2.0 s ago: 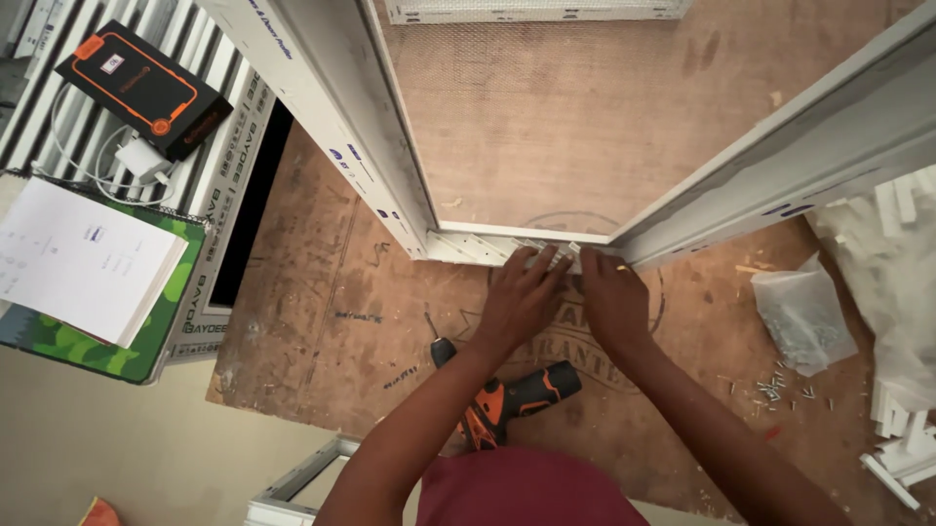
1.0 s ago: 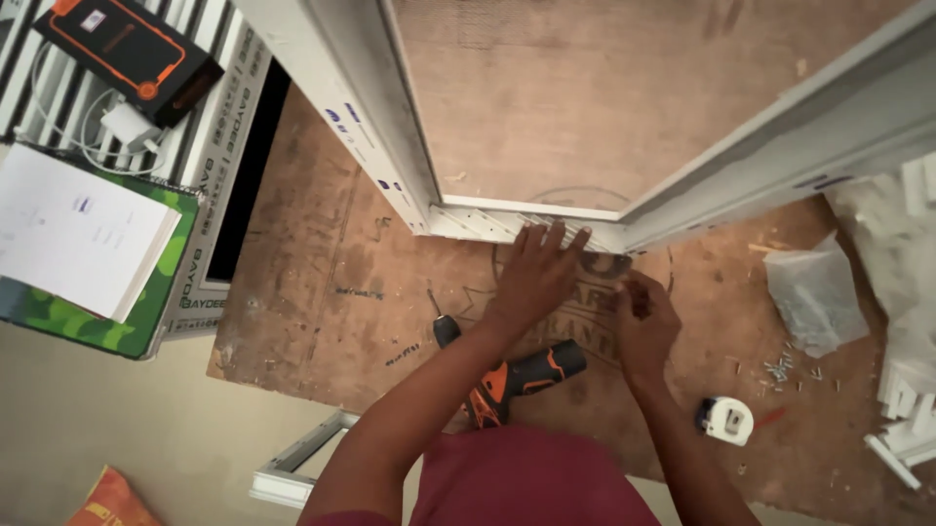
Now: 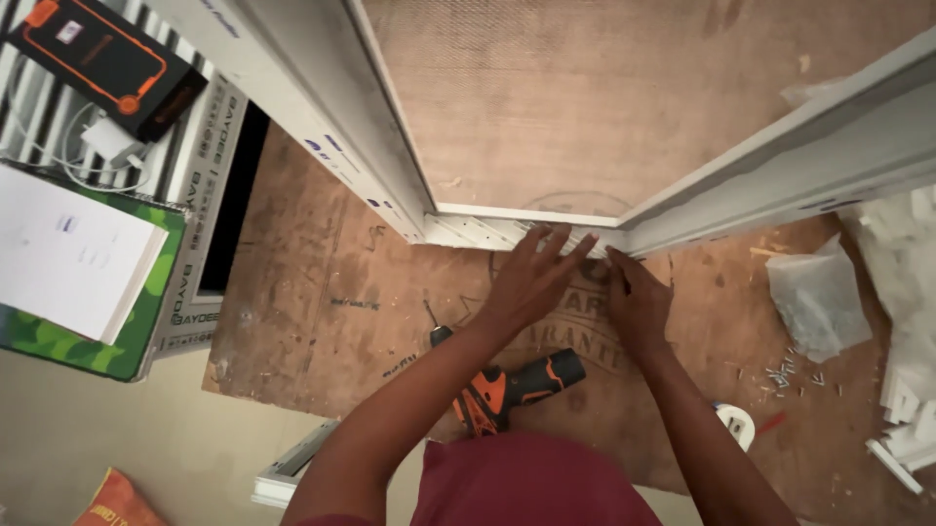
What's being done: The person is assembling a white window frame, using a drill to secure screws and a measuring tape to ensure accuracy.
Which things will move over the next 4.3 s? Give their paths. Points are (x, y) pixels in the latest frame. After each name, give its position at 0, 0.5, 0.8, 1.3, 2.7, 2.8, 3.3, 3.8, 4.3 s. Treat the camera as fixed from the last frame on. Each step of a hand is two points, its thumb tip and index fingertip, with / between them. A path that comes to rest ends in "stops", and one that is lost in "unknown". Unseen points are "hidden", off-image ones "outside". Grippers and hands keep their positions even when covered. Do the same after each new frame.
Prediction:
orange and black cordless drill: (490, 393) (490, 393) (490, 393) (490, 393) (574, 422) (595, 424) (611, 426) stops
left hand: (564, 270)/(590, 235) (568, 268)/(588, 235) (567, 267)/(585, 235) (570, 266)/(590, 237) (583, 273)/(604, 241) (583, 272)/(603, 241) stops
right hand: (614, 266)/(612, 249) (608, 270)/(613, 244) (612, 265)/(614, 245) (616, 293)/(623, 276) (605, 474)/(608, 415) (615, 479)/(628, 421) (785, 390)/(796, 392) (775, 396)/(786, 394) (691, 326)/(690, 320)

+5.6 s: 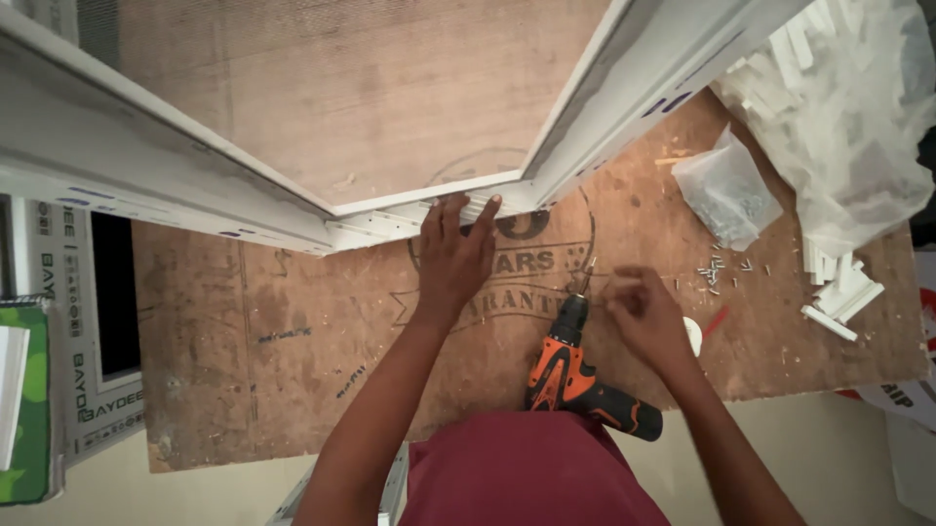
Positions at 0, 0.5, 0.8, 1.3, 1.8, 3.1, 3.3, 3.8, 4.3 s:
orange and black cordless drill: (566, 377) (555, 373) (583, 352) (587, 221) (556, 199) (539, 193) stops
small metal screw: (592, 263) (585, 269) (576, 242) (499, 209) hidden hidden hidden hidden hidden
right hand: (608, 308)/(618, 275) (575, 417)/(566, 348) (590, 401)/(614, 339) (580, 263)/(590, 225) (547, 235)/(568, 208) (531, 228)/(555, 191) (533, 228)/(558, 190) stops

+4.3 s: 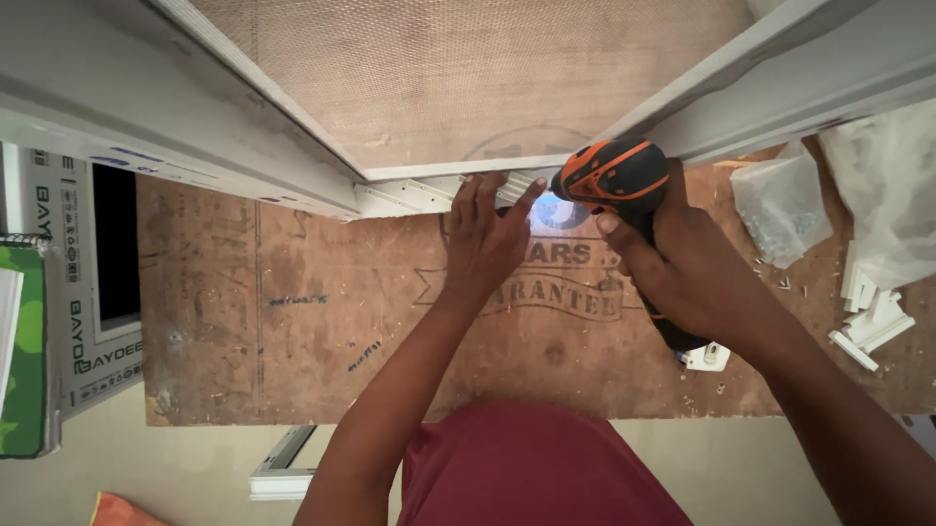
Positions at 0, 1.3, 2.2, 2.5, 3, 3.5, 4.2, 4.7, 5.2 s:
orange and black cordless drill: (617, 181) (607, 186) (610, 203) (613, 193) (671, 329) (684, 370) (692, 368) (700, 355) (677, 322)
left hand: (517, 218)/(540, 180) (521, 214)/(537, 178) (521, 215)/(538, 181) (523, 217)/(538, 182) (529, 210)/(543, 179) (719, 276)/(734, 268) (739, 265)/(740, 258) (653, 269)/(670, 259) (534, 287)/(529, 274)
right hand: (606, 217)/(636, 176) (598, 230)/(637, 183) (637, 239)/(649, 184) (619, 245)/(655, 197) (668, 366)/(703, 349) (669, 408)/(709, 383) (675, 404)/(719, 375) (684, 394)/(725, 368) (664, 359)/(677, 307)

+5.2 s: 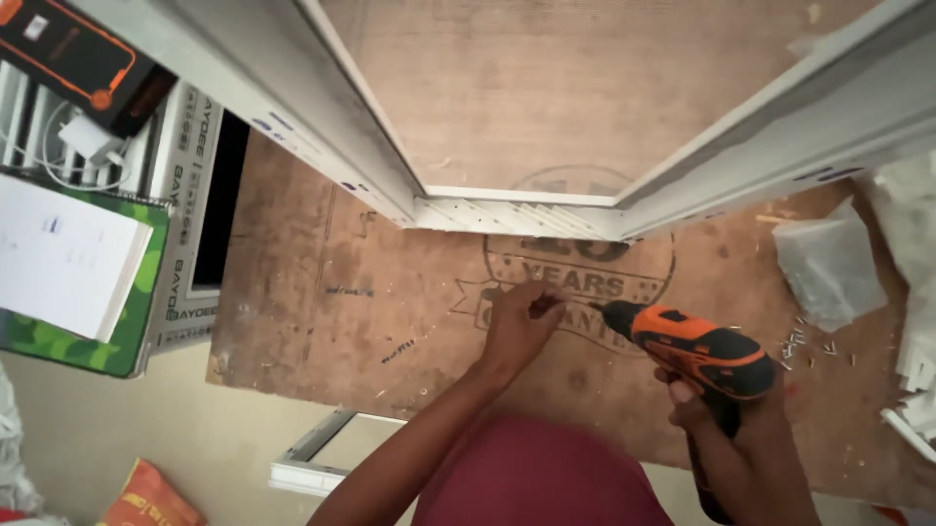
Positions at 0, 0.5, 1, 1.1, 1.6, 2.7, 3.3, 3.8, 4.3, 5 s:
orange and black cordless drill: (699, 354) (685, 330) (683, 327) (678, 325) (625, 231) (616, 206) (615, 202) (613, 206) (614, 204) (698, 290)
small metal screw: (562, 300) (557, 285) (555, 287) (554, 288) (544, 225) hidden hidden hidden hidden hidden
left hand: (563, 308)/(559, 295) (555, 293)/(560, 274) (555, 294)/(561, 274) (555, 292)/(561, 274) (552, 227)/(549, 214) (544, 231)/(548, 210) (543, 230)/(548, 207) (544, 230)/(549, 208) (543, 227)/(548, 208) (569, 242)/(565, 214)
right hand: (681, 387)/(700, 340) (660, 377)/(677, 332) (659, 371)/(671, 323) (655, 367)/(664, 324) (602, 266)/(631, 238) (591, 239)/(635, 208) (593, 235)/(638, 195) (592, 241)/(641, 210) (596, 240)/(633, 198) (695, 332)/(745, 309)

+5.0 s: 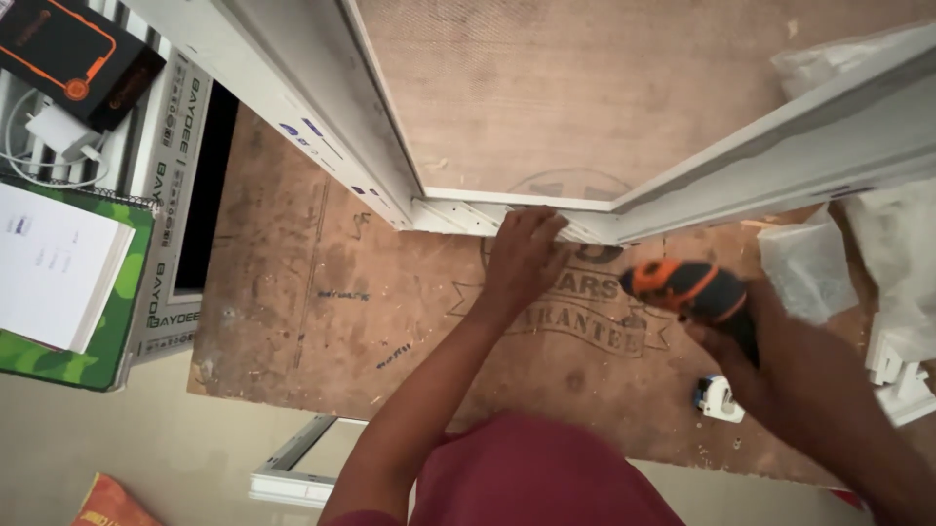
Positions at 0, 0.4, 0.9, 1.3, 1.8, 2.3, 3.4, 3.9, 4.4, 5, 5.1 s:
orange and black cordless drill: (690, 292) (659, 322) (635, 316) (638, 324) stops
white window frame with mesh: (556, 66) (556, 66) (556, 66) (556, 66) (556, 66) (556, 66) hidden hidden (410, 108) (394, 264) (396, 258)
white and blue tape measure: (720, 397) (720, 397) (720, 397) (720, 397) (720, 397) (720, 397) (725, 393) (730, 397) (674, 378) (559, 349) (570, 333)
short white plastic strip: hidden hidden hidden (554, 244) (550, 301) (581, 330) (751, 323) stops
left hand: (566, 246)/(563, 219) (576, 253)/(580, 234) (576, 247)/(577, 238) (575, 227)/(571, 220) (547, 299)/(537, 284) (568, 313)/(568, 296) unknown
right hand: (694, 332)/(739, 309) (660, 357)/(692, 326) (595, 330)/(618, 303) (570, 272)/(581, 252) (564, 247)/(572, 240) (593, 353)/(596, 338) (696, 398)/(735, 373) (706, 402)/(736, 377) (658, 398)/(668, 353) (567, 360)/(545, 323) (580, 341)/(562, 311)

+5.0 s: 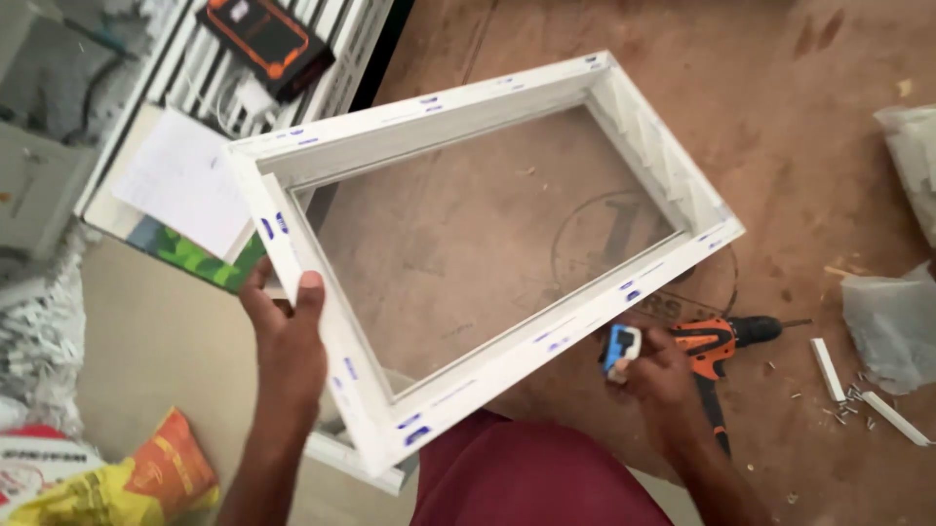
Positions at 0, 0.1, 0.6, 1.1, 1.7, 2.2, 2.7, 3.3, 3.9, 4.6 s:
white window frame with mesh: (483, 241) (486, 235) (539, 231) (605, 220) stops
white and blue tape measure: (622, 352) (633, 338) (674, 294) (607, 410) (583, 481) (503, 360) (503, 350) (505, 348) (504, 348) (512, 328)
left hand: (315, 277)/(269, 259) (338, 295)/(283, 272) (464, 370)/(435, 358) (560, 436)/(563, 368) (586, 504)/(614, 470) (512, 376)/(513, 361) (506, 358)/(513, 355) (508, 357)/(518, 353) (509, 358)/(516, 354) (513, 338)/(519, 336)
right hand: (628, 366)/(613, 327) (645, 350)/(633, 318) (684, 303)/(695, 274) (626, 439)/(623, 393) (595, 515)/(601, 497) (657, 448)/(670, 449) (651, 440)/(659, 437) (653, 441)/(659, 438) (654, 438)/(661, 435) (650, 419)/(657, 412)

